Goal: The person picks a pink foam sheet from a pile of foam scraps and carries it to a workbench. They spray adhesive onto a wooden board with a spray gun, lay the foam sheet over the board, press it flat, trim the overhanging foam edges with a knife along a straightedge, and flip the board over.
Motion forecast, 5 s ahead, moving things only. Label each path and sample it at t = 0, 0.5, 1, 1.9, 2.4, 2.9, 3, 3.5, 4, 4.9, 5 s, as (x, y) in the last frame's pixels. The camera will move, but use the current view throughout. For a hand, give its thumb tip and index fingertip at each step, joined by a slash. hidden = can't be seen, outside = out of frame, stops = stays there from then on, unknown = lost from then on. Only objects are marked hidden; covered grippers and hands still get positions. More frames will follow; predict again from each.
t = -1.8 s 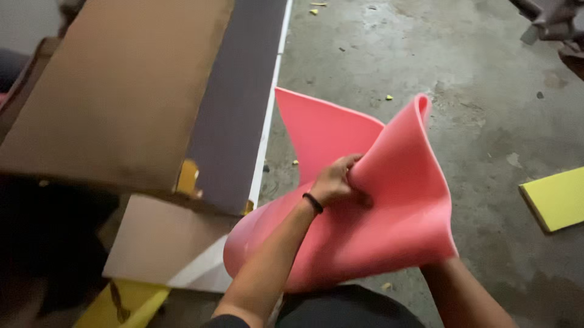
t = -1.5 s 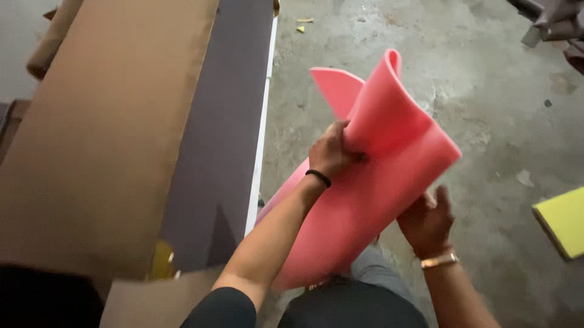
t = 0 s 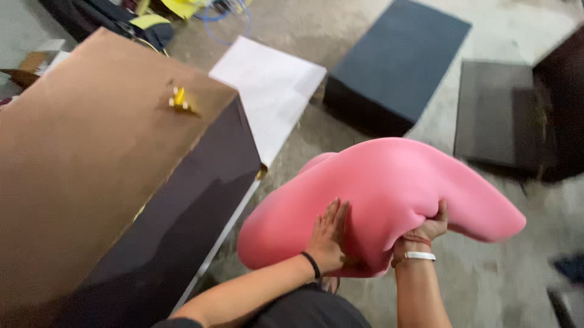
pink foam sheet: (379, 196) (352, 25) outside outside outside outside outside outside outside outside outside
left hand: (364, 262)/(345, 200) (339, 75)/(327, 39) outside outside outside outside outside outside outside outside outside
right hand: (444, 200)/(424, 177) (395, 28)/(385, 18) outside outside outside outside outside outside outside outside outside

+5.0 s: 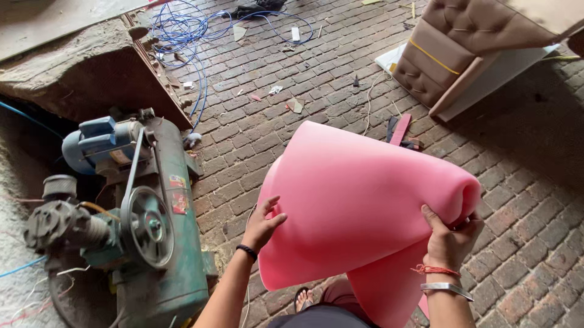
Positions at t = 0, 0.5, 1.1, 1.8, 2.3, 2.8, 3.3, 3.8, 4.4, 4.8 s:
pink foam sheet: (365, 208) (319, 80) outside outside outside outside outside outside outside outside
left hand: (284, 216)/(276, 197) (277, 105)/(268, 101) (242, 23)/(229, 25) outside outside outside outside outside outside outside
right hand: (424, 205)/(464, 201) (346, 50)/(369, 41) outside outside outside outside outside outside outside outside

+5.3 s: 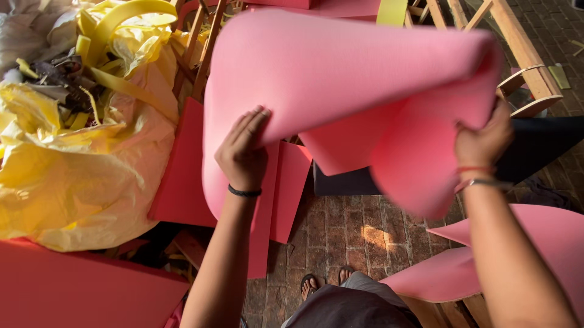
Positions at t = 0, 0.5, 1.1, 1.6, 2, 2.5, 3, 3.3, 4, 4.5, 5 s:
pink foam sheet: (351, 91) (399, 50) (366, 130) (366, 130) (366, 130) (366, 130) (366, 130) (366, 130) hidden hidden hidden
left hand: (257, 127)/(270, 110) (281, 116)/(275, 91) (330, 171)/(323, 154) (337, 155)/(335, 139) (346, 158)/(352, 144) (361, 218)/(378, 207) outside outside outside outside outside
right hand: (456, 121)/(485, 97) (488, 95)/(471, 75) (399, 171)/(400, 159) (383, 156)/(389, 149) (377, 171)/(388, 168) (378, 257)/(392, 259) outside outside outside outside outside

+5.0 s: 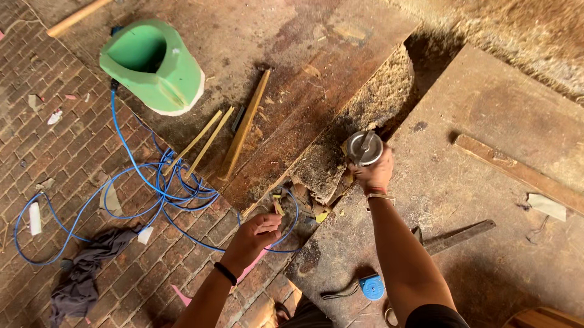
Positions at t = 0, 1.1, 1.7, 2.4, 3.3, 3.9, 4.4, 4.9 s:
metal spray gun: (365, 150) outside outside outside hidden hidden hidden hidden
blue spray gun air hose: (278, 239) outside outside outside outside outside outside outside
left hand: (278, 234)/(280, 219) outside outside outside outside outside outside outside
right hand: (347, 163)/(380, 142) outside outside outside outside outside outside outside

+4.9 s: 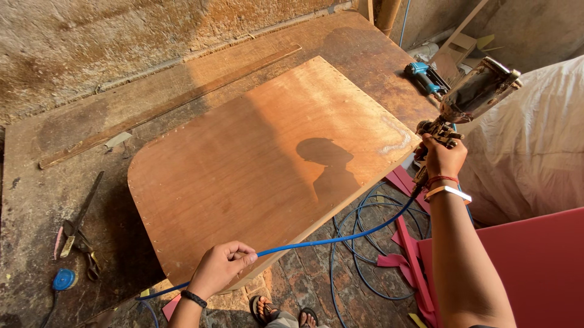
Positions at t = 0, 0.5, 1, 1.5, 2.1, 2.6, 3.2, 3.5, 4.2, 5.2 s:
metal spray gun: (459, 109) (412, 65) (371, 30) (323, 38) (219, 74) (148, 112) (169, 189) (203, 228) (349, 211) (478, 131)
blue spray gun air hose: (297, 245) (285, 205) (290, 175) (267, 192) (189, 248) (136, 290) outside outside outside (347, 271)
left hand: (253, 256)/(251, 257) (247, 218)/(244, 218) (260, 193)/(254, 196) (237, 211)/(227, 211) (157, 274)/(149, 272) (104, 313)/(96, 312) outside outside outside (311, 273)/(303, 266)
right hand: (426, 134)/(427, 136) (387, 91)/(390, 92) (355, 56)/(357, 56) (317, 67)/(318, 68) (224, 106)/(225, 106) (160, 147)/(161, 142) (185, 228)/(180, 208) (224, 269)/(216, 247) (347, 257)/(343, 242) (451, 161)/(452, 148)

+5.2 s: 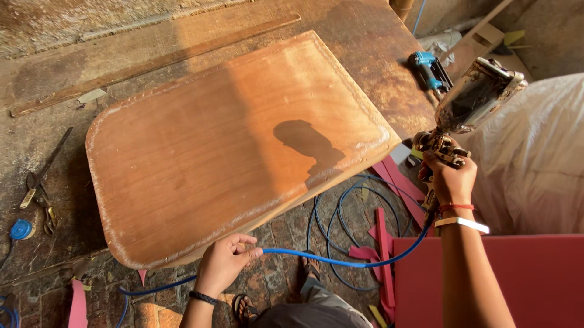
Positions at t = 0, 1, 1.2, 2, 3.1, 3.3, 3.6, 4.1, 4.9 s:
metal spray gun: (461, 120) (231, 58) (200, 98) (233, 137) (321, 157) (315, 123) (346, 99) (380, 104) (409, 75)
blue spray gun air hose: (297, 253) (193, 261) (179, 284) (165, 278) (242, 266) (225, 257) (243, 248) (252, 247) (276, 228)
left hand: (258, 251)/(252, 243) (157, 277)/(144, 271) (137, 298)/(127, 290) (135, 284)/(127, 277) (216, 259)/(208, 248) (192, 251)/(181, 245) (212, 250)/(202, 244) (218, 246)/(210, 240) (242, 232)/(232, 227)
right hand: (426, 151)/(431, 136) (232, 109)/(228, 92) (213, 146)/(208, 129) (230, 188)/(230, 170) (318, 194)/(320, 185) (304, 169)/(305, 151) (326, 148)/(328, 130) (359, 147)/(361, 145) (382, 118)/(384, 110)

